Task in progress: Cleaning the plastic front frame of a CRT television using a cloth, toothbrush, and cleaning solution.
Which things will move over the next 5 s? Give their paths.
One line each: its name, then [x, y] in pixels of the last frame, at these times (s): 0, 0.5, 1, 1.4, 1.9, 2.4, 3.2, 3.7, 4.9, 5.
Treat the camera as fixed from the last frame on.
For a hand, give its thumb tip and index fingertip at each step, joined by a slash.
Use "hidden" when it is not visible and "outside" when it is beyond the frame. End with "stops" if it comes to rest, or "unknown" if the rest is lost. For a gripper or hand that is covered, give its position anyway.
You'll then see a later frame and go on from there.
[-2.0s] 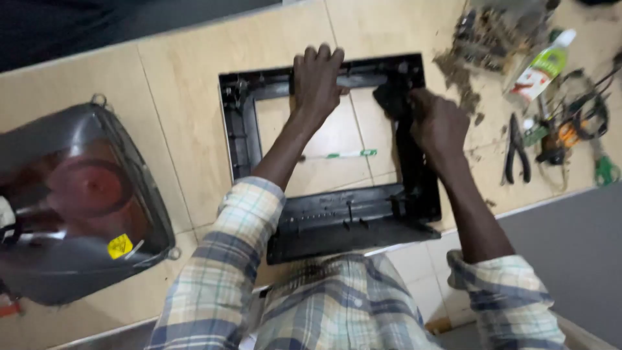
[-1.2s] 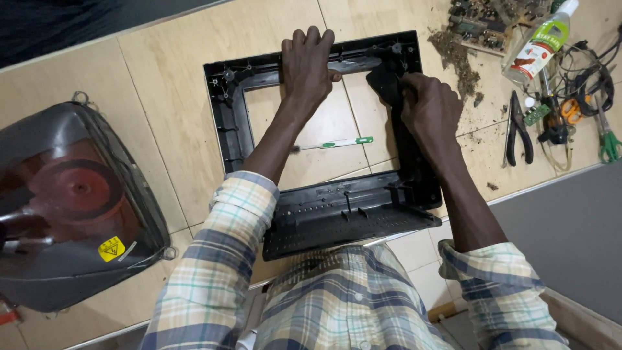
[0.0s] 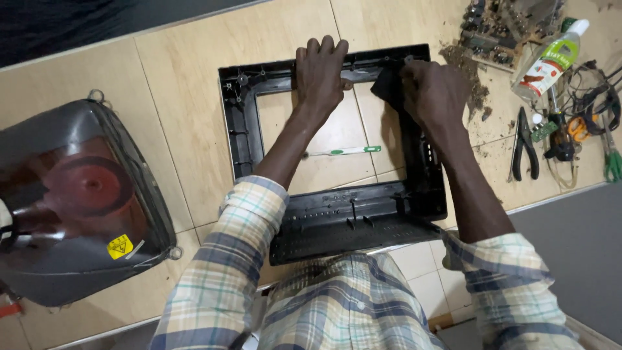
small black cloth: [388, 87] [399, 113] [401, 137] [401, 137] [377, 115] [400, 83] [414, 85] [406, 95] [409, 91] [414, 94]
thin metal pick: hidden hidden [470, 127] [494, 164] [514, 153] [441, 161] [433, 163] [434, 167] stops
left hand: [347, 85]/[342, 57] [349, 86]/[343, 57] [350, 85]/[341, 55] [387, 103]/[385, 78] [371, 118]/[366, 110] [401, 96]/[397, 79] [433, 120]/[417, 85] [438, 115]/[425, 113] [422, 112]/[417, 107] [418, 112]/[421, 101]
right hand: [411, 75]/[402, 73] [425, 94]/[416, 92] [483, 144]/[473, 132] [507, 184]/[488, 180] [524, 171]/[503, 174] [424, 170]/[437, 154] [419, 171]/[426, 165] [420, 177]/[427, 171] [420, 171]/[429, 163] [421, 172]/[430, 164]

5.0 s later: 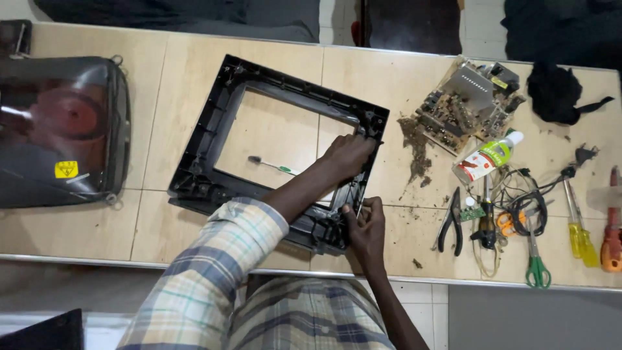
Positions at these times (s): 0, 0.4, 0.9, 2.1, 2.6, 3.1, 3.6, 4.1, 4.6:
plastic TV front frame: [281, 153] [279, 153] [278, 152] [275, 152] [275, 150] [278, 148] [265, 161] [277, 160] [271, 162]
small black cloth: [365, 141] [366, 151] [360, 150] [364, 147] [361, 144] [367, 152] [434, 179] [156, 194] [138, 283]
thin metal pick: [360, 207] [358, 209] [357, 201] [357, 201] [357, 200] [357, 201] [357, 201] [356, 200] [390, 180]
left hand: [365, 156]/[369, 148] [368, 166]/[369, 153] [364, 162]/[370, 149] [353, 161]/[365, 151] [361, 157]/[362, 147] [365, 157]/[364, 154] [427, 186]/[429, 186] [176, 195]/[160, 182] [122, 275]/[126, 263]
right hand: [350, 205]/[363, 203] [349, 208]/[361, 208] [347, 206]/[358, 207] [347, 203]/[358, 205] [346, 202]/[357, 202] [343, 203]/[356, 210] [337, 209]/[347, 194] [339, 209]/[356, 204] [388, 198]/[379, 194]

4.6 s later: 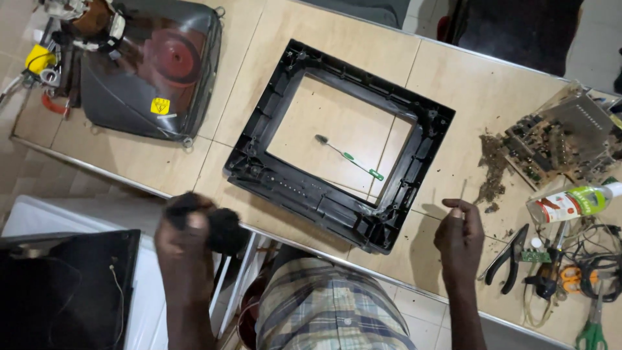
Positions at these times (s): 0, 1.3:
small black cloth: [209, 224] [399, 187]
left hand: [201, 213]/[202, 203] [193, 137]/[202, 129]
right hand: [455, 212]/[444, 205] [383, 186]/[392, 177]

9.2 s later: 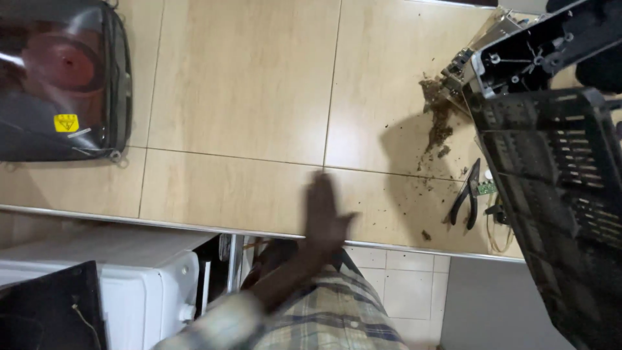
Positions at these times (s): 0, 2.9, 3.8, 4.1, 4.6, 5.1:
plastic TV front frame: hidden [456, 116] [301, 62] [295, 77] [277, 80] [271, 75]
small black cloth: hidden hidden [401, 115] [403, 140] [377, 176] [253, 164]
green and white toothbrush: hidden hidden [431, 98] [406, 127] [358, 203] [230, 174]
left hand: [359, 213]/[329, 180] [257, 110]/[285, 101] [219, 130]/[221, 114] [219, 132]/[216, 115] [220, 137]/[217, 117] [234, 174]/[245, 177]

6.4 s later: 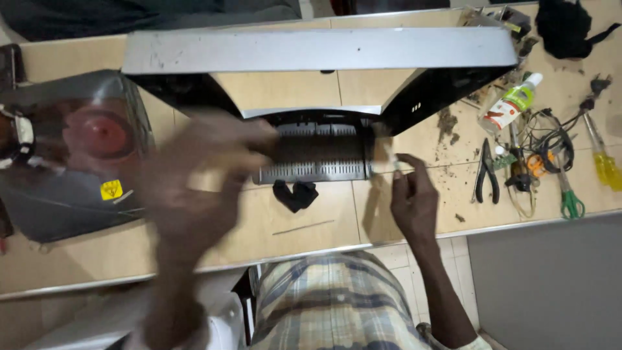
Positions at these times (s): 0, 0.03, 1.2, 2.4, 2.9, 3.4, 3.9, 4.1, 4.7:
plastic TV front frame: [317, 102] [317, 102] [302, 85] [288, 81] [276, 80] [278, 95] [273, 121] [277, 126] [276, 126]
green and white toothbrush: [391, 156] [402, 157] [373, 121] [353, 121] [270, 157] [372, 156] [340, 163] [335, 169] [283, 126]
left hand: [277, 160]/[274, 131] [252, 144]/[248, 109] [221, 22]/outside [222, 8]/outside [197, 22]/outside [193, 107]/[177, 59] [207, 151]/[189, 122] [207, 156]/[192, 129] [208, 157]/[190, 130]
right hand: [396, 175]/[396, 158] [406, 172]/[407, 154] [377, 144]/[376, 133] [360, 139]/[355, 136] [286, 168]/[283, 164] [382, 187]/[376, 168] [350, 187]/[346, 176] [346, 189]/[340, 179] [297, 149]/[294, 134]

